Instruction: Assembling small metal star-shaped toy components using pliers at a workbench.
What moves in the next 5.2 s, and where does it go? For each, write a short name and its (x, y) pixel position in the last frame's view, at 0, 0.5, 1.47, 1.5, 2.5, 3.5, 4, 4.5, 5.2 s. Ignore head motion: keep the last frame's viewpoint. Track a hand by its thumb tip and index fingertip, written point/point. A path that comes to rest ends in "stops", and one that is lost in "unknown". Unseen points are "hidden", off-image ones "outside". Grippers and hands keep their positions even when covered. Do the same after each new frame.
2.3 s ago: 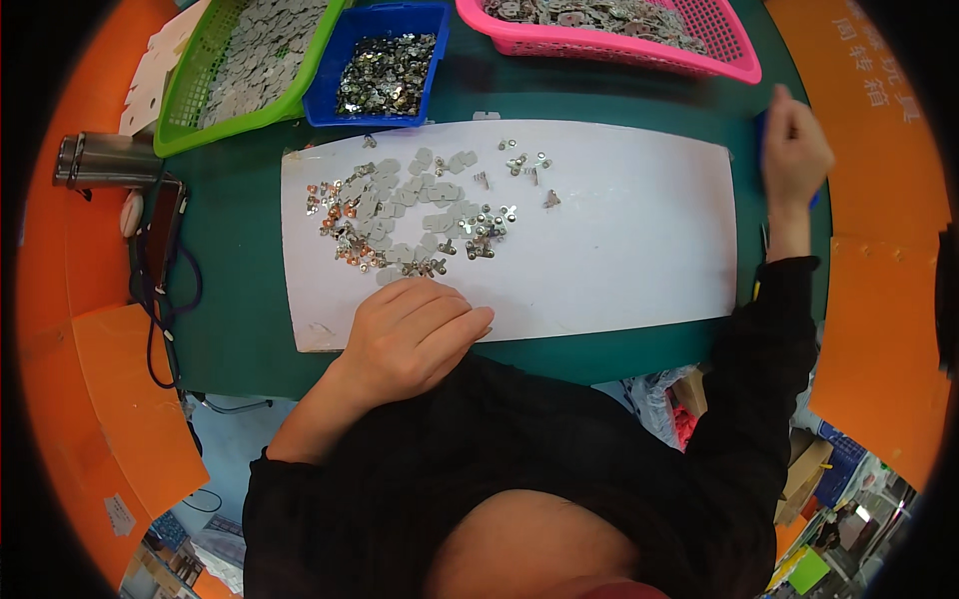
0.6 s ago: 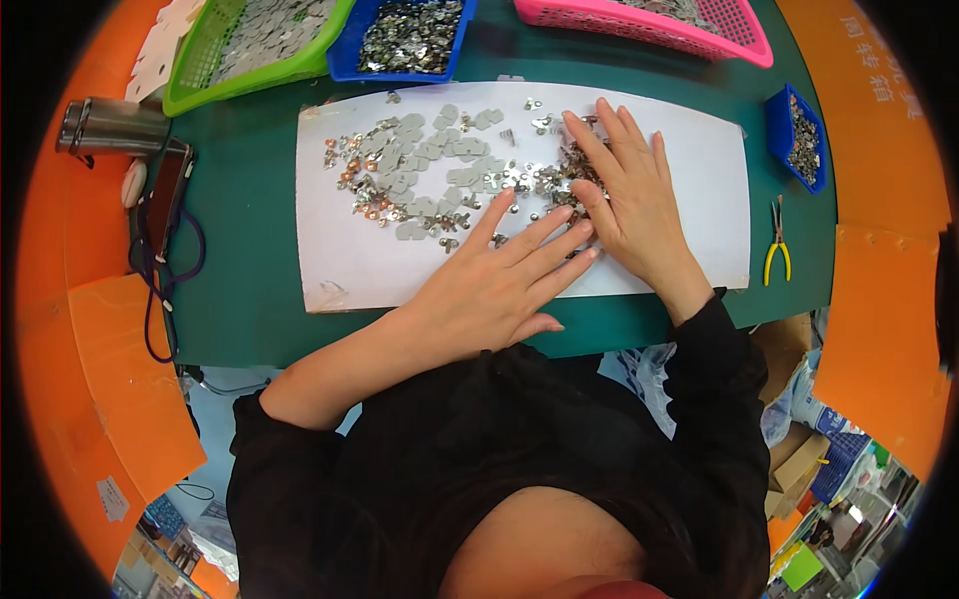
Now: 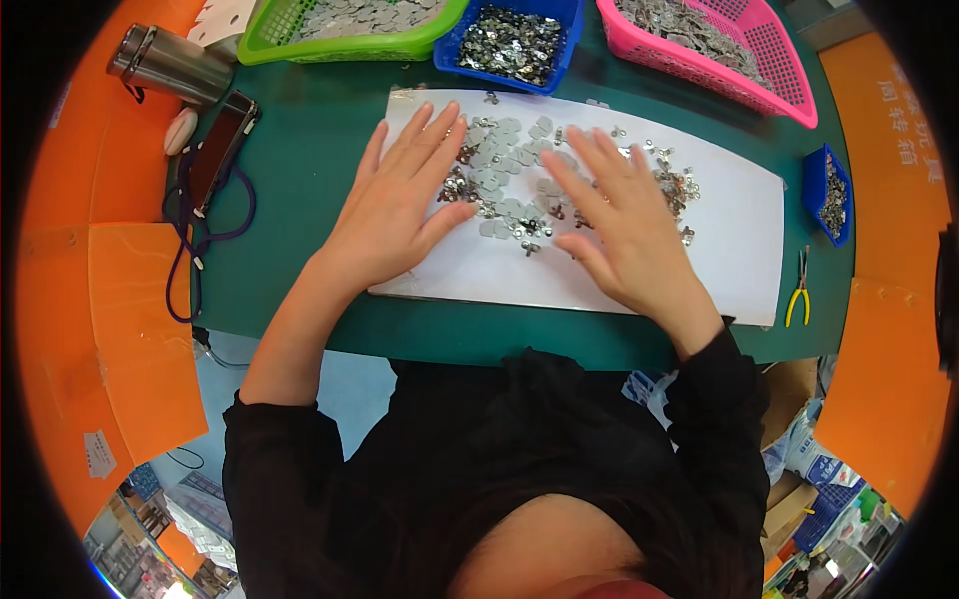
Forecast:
yellow-handled needle-nose pliers: (802, 288) (802, 288) (802, 288) (802, 288) (802, 288) (804, 282) (802, 289) (805, 281) (743, 332)
left hand: (466, 204)/(462, 119) (449, 231)/(458, 156) (461, 166)/(473, 123) (465, 170)/(476, 122) (445, 8)/outside (586, 157)/(571, 144) (555, 153)/(559, 148) (611, 262)/(617, 242) (450, 172)/(466, 148)
right hand: (569, 224)/(557, 151) (532, 241)/(512, 168) (498, 115)/(489, 102) (491, 118)/(484, 106) (645, 557)/(656, 598) (793, 298)/(796, 286) (803, 302)/(814, 297) (804, 285)/(821, 283) (725, 331)/(736, 296)

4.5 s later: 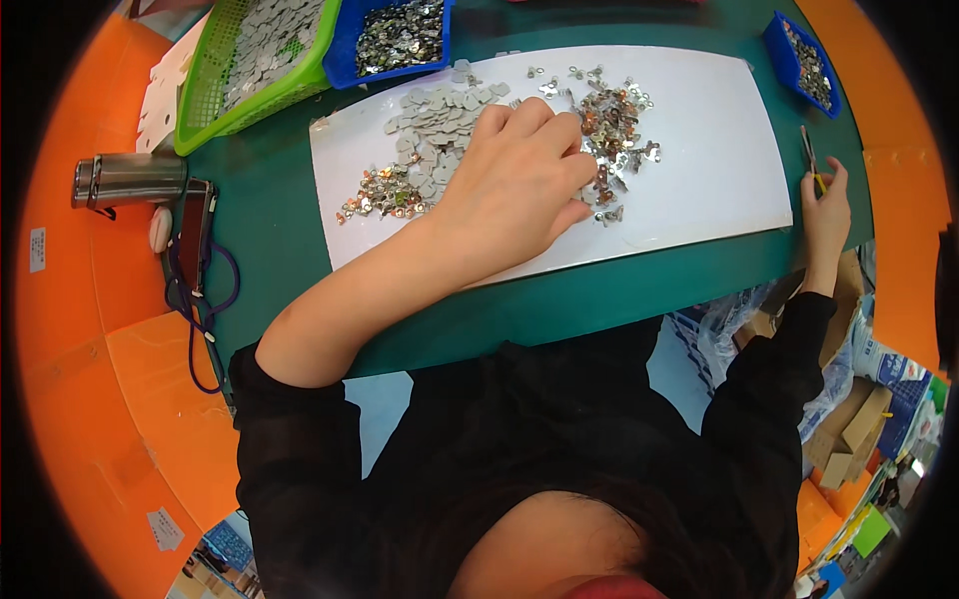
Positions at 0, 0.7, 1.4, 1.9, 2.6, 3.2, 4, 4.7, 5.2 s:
yellow-handled needle-nose pliers: (814, 168) (745, 240) (504, 208) (522, 223) (533, 155) (536, 172) (522, 210) (567, 224) (557, 224)
small flat grey plate: hidden (359, 183) (410, 234) (395, 200) (472, 196) (469, 213) (481, 217) (478, 219) (472, 223)
left hand: (576, 210)/(573, 187) (348, 185)/(360, 156) (401, 240)/(407, 208) (371, 215)/(387, 184) (469, 205)/(465, 168) (464, 224)/(451, 202) (462, 227)/(460, 197) (461, 216)/(468, 202) (467, 218)/(470, 200)
right hand: (813, 172)/(830, 164) (721, 245)/(721, 200) (524, 220)/(510, 195) (542, 230)/(524, 208) (486, 182)/(491, 177) (481, 200)/(478, 196) (494, 230)/(496, 193) (579, 239)/(565, 184) (556, 246)/(550, 190)

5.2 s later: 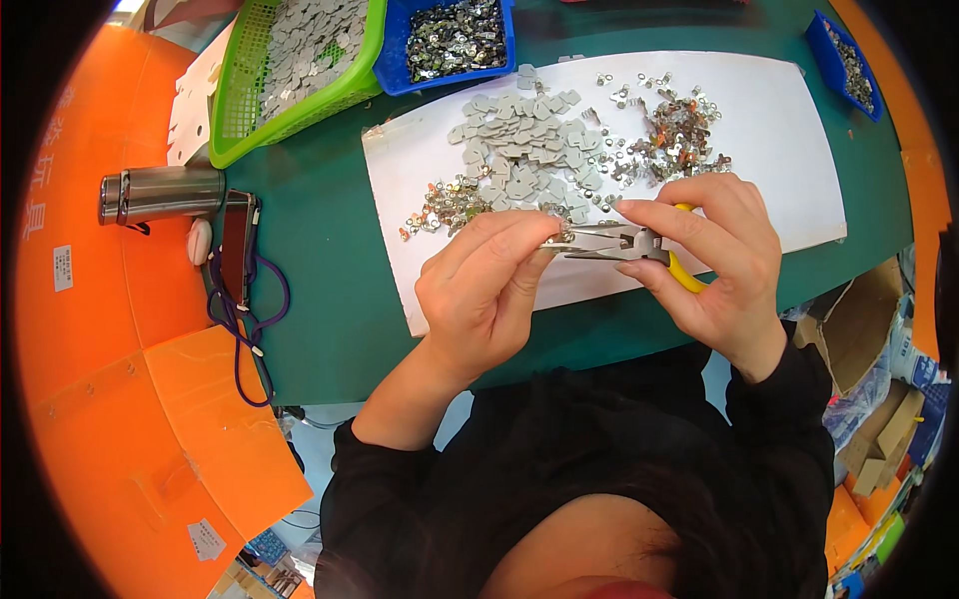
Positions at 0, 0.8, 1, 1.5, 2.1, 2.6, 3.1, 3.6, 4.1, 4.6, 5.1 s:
yellow-handled needle-nose pliers: (641, 244) (655, 237) (621, 238) (616, 238) (656, 255) (600, 341) (574, 259) (584, 264) (580, 314) (607, 277) (614, 274)
small flat grey plate: (556, 244) (533, 235) (526, 232) (535, 237) (574, 277) (509, 297) (449, 317) (451, 312) (461, 308) (532, 272) (546, 260)
left hand: (549, 238)/(555, 220) (502, 227)/(516, 261) (514, 231)/(519, 271) (525, 227)/(525, 265) (557, 273)/(551, 277) (519, 358)/(512, 354) (435, 313)/(455, 318) (438, 309)/(459, 314) (449, 305)/(466, 311) (494, 256)/(540, 267) (511, 249)/(553, 264)
right hand: (637, 266)/(636, 209) (631, 268)/(639, 220) (629, 264)/(620, 198) (654, 245)/(632, 202) (670, 284)/(666, 236) (629, 352)/(615, 308) (605, 252)/(579, 233) (606, 272)/(572, 235) (608, 318)/(565, 286) (613, 276)/(597, 247) (620, 247)/(606, 236)

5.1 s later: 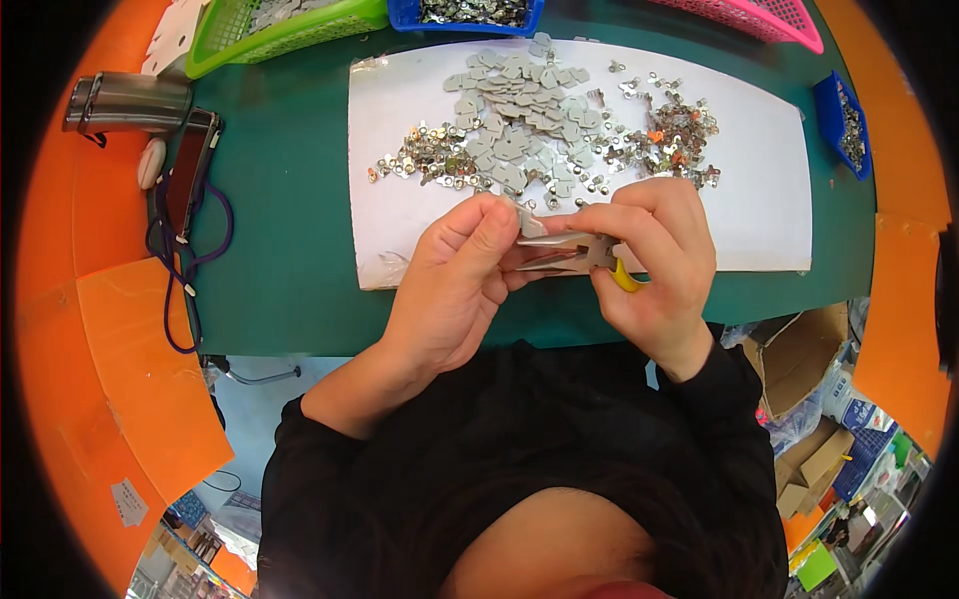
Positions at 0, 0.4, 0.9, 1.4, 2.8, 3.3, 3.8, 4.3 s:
yellow-handled needle-nose pliers: (593, 253) (617, 237) (594, 272) (575, 262) (543, 302) (488, 297) (502, 279) (744, 181)
small flat grey plate: (529, 225) (553, 310) (553, 337) (540, 316) (411, 195) (376, 201) (320, 212) (439, 343)
left hand: (495, 206)/(534, 230) (553, 305)/(555, 276) (528, 306)/(538, 304) (523, 297)/(527, 282) (390, 205)/(411, 183) (350, 214)/(381, 196) (291, 231)/(330, 210) (433, 339)/(424, 327)
right hand: (603, 228)/(595, 213) (582, 262)/(581, 268) (563, 306)/(568, 292) (560, 299)/(571, 282) (575, 278)/(537, 243) (511, 285)/(498, 261) (563, 253)/(526, 235) (743, 182)/(749, 150)

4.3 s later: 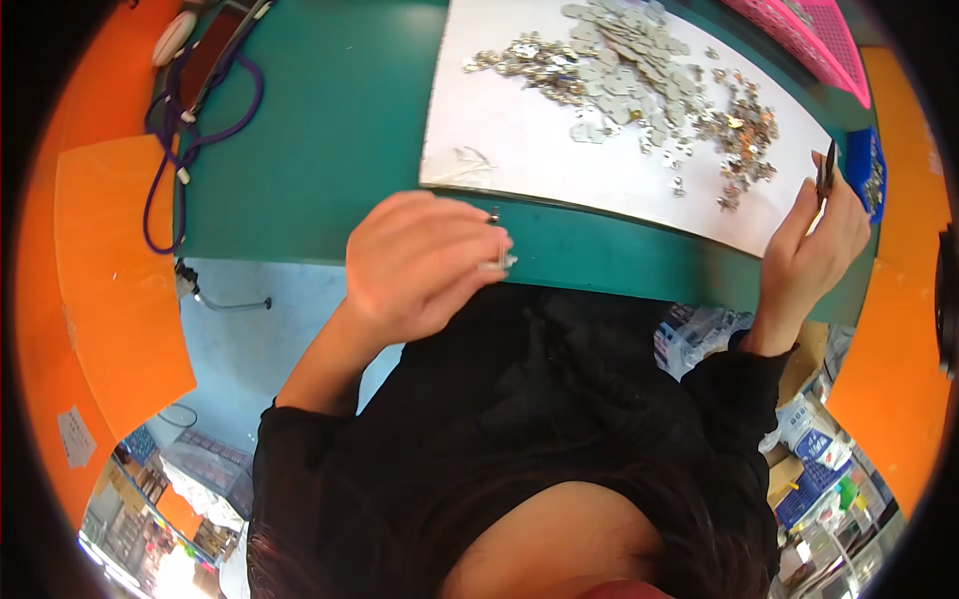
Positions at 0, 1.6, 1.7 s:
yellow-handled needle-nose pliers: (824, 180) (836, 229) (836, 229)
small flat grey plate: (499, 264) (703, 232) (704, 232)
small metal contact clip: (493, 217) (729, 230) (731, 230)
left hand: (489, 258)/(487, 240) (688, 197)/(700, 257) (689, 200)/(700, 258)
right hand: (801, 186)/(810, 162) (706, 217)/(728, 219) (708, 218)/(731, 219)

